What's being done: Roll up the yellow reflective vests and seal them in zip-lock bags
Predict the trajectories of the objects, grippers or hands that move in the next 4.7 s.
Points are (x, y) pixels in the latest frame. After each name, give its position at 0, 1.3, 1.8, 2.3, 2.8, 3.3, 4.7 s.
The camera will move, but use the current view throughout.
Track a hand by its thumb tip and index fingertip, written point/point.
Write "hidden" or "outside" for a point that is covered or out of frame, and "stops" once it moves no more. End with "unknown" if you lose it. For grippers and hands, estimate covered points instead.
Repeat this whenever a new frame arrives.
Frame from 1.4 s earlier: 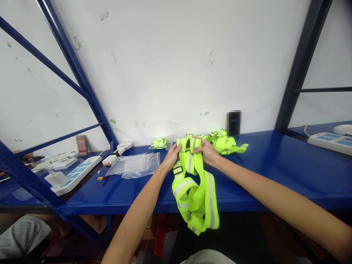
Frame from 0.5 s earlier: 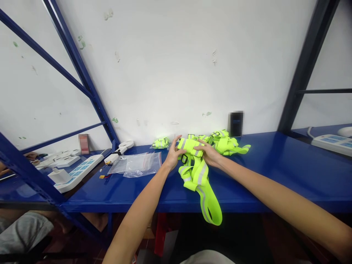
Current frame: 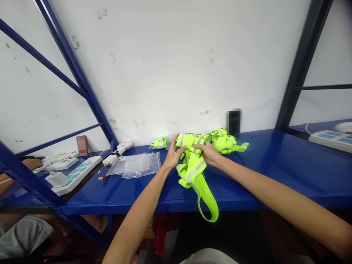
yellow reflective vest: (193, 160) (195, 148) (199, 133) (189, 137) (191, 137) (197, 144) (188, 162)
left hand: (186, 146)/(179, 134) (184, 151)/(185, 141) (179, 160)/(178, 151) (157, 154)/(162, 152) (174, 141)/(170, 134) (206, 160)/(205, 147) (191, 178)/(189, 147)
right hand: (191, 146)/(192, 138) (195, 129)/(198, 119) (209, 110)/(217, 104) (204, 118)/(210, 114) (193, 121)/(199, 114) (190, 119)/(196, 114) (195, 160)/(194, 169)

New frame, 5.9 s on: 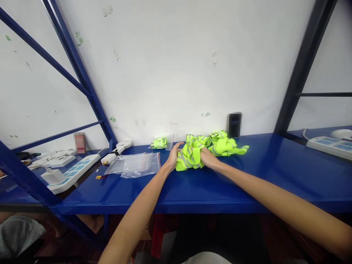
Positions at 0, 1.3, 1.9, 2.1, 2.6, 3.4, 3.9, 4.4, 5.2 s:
yellow reflective vest: (190, 157) (190, 160) (192, 158) (192, 158) (191, 161) (191, 159) (184, 157) (184, 154) (182, 161)
left hand: (180, 144)/(185, 144) (190, 153)/(187, 155) (187, 150)/(185, 158) (187, 151)/(186, 157) (198, 159)/(189, 152) (186, 154)/(186, 154) (181, 149)/(182, 149) (179, 144)/(182, 154) (177, 150)/(178, 141)
right hand: (192, 150)/(192, 155) (188, 148)/(185, 149) (195, 145)/(191, 145) (195, 144)/(191, 145) (191, 145)/(191, 146) (190, 146)/(188, 149) (185, 142)/(187, 148) (187, 140)/(187, 136) (187, 169)/(178, 149)

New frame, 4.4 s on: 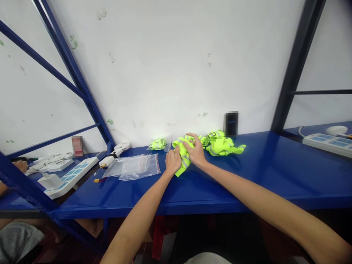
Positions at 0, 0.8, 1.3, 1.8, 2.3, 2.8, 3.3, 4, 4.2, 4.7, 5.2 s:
yellow reflective vest: (183, 155) (181, 162) (178, 163) (176, 164) (178, 159) (180, 149) (179, 155) (182, 157) stops
clear zip-lock bag: (139, 166) (139, 166) (139, 166) (139, 166) (148, 165) (160, 152) (163, 157) stops
left hand: (177, 145)/(181, 155) (175, 151)/(177, 142) (173, 148)/(172, 141) (168, 140)/(174, 145) (160, 174)/(158, 155) (173, 156)/(170, 143) (177, 161)/(174, 149) (182, 164)/(182, 150) (183, 162)/(181, 152) (183, 164)/(179, 153) (184, 163)/(180, 156)
right hand: (185, 141)/(185, 137) (186, 170)/(176, 150) (184, 166)/(172, 154) (187, 164)/(173, 156) (192, 162)/(177, 151) (196, 154)/(180, 144) (195, 156)/(178, 151) (192, 157)/(178, 153) (188, 165)/(178, 151) (187, 158)/(180, 153) (187, 159)/(178, 156)

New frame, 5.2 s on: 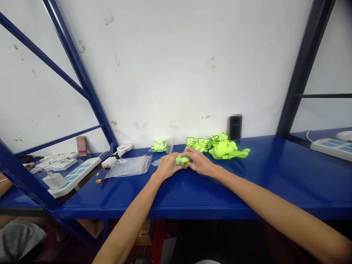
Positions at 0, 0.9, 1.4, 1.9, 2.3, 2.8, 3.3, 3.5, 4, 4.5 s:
yellow reflective vest: (182, 161) (181, 160) (178, 159) (169, 163) (172, 166) (170, 169) (168, 163) (168, 159) (170, 162) (171, 163)
clear zip-lock bag: (167, 161) (168, 161) (168, 161) (170, 163) (174, 166) (172, 168) (170, 163) (171, 159) (173, 161) (174, 161)
left hand: (186, 166)/(181, 159) (186, 168)/(183, 154) (186, 164)/(183, 152) (188, 165)/(191, 158) (180, 147)/(182, 147) (181, 152)/(179, 158) (183, 150)/(185, 151) (184, 148)/(185, 150) (183, 153)/(184, 150) (183, 149)/(185, 147)
right hand: (188, 162)/(180, 159) (188, 160)/(181, 156) (187, 161)/(182, 155) (185, 173)/(186, 170) (186, 160)/(182, 162) (184, 162)/(187, 164) (183, 157)/(190, 163) (182, 155)/(187, 160) (185, 157)/(185, 159) (185, 157)/(185, 158)

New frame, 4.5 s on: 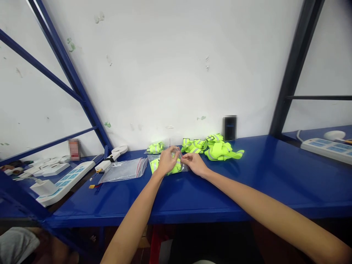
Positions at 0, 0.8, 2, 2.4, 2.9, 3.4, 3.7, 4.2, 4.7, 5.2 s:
left hand: (178, 152)/(180, 150) (176, 148)/(177, 154) (178, 151)/(180, 152) (177, 151)/(180, 152) (180, 152)/(181, 153) (177, 151)/(177, 151) (176, 150)/(174, 148) (175, 150)/(174, 146) (176, 149)/(174, 145) (173, 146)/(175, 150)

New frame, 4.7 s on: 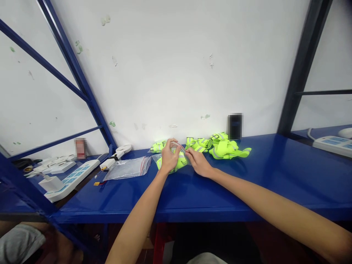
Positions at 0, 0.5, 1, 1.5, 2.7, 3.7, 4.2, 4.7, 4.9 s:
yellow reflective vest: (172, 162) (174, 164) (153, 135) (171, 136) (171, 145) stops
clear zip-lock bag: (174, 160) (175, 161) (154, 135) (171, 136) (172, 145) stops
yellow reflective vest: (198, 144) (198, 144) (198, 144) (198, 144) (195, 148) (191, 170) (204, 179) (193, 190) (194, 197)
yellow vest in a zip-lock bag: (159, 147) (159, 147) (159, 147) (159, 148) (151, 147) stops
left hand: (180, 146)/(178, 143) (177, 143)/(179, 147) (153, 143)/(151, 136) (169, 155)/(168, 148) (177, 154)/(185, 153) (180, 153)/(183, 149) (188, 163)/(186, 150) (182, 153)/(181, 161) (180, 149)/(183, 158)
right hand: (187, 153)/(188, 158) (185, 156)/(188, 161) (168, 129)/(166, 134) (178, 128)/(179, 134) (199, 148)/(192, 144) (196, 153)/(191, 150) (198, 145)/(194, 154) (193, 157)/(192, 142) (193, 165)/(187, 143)

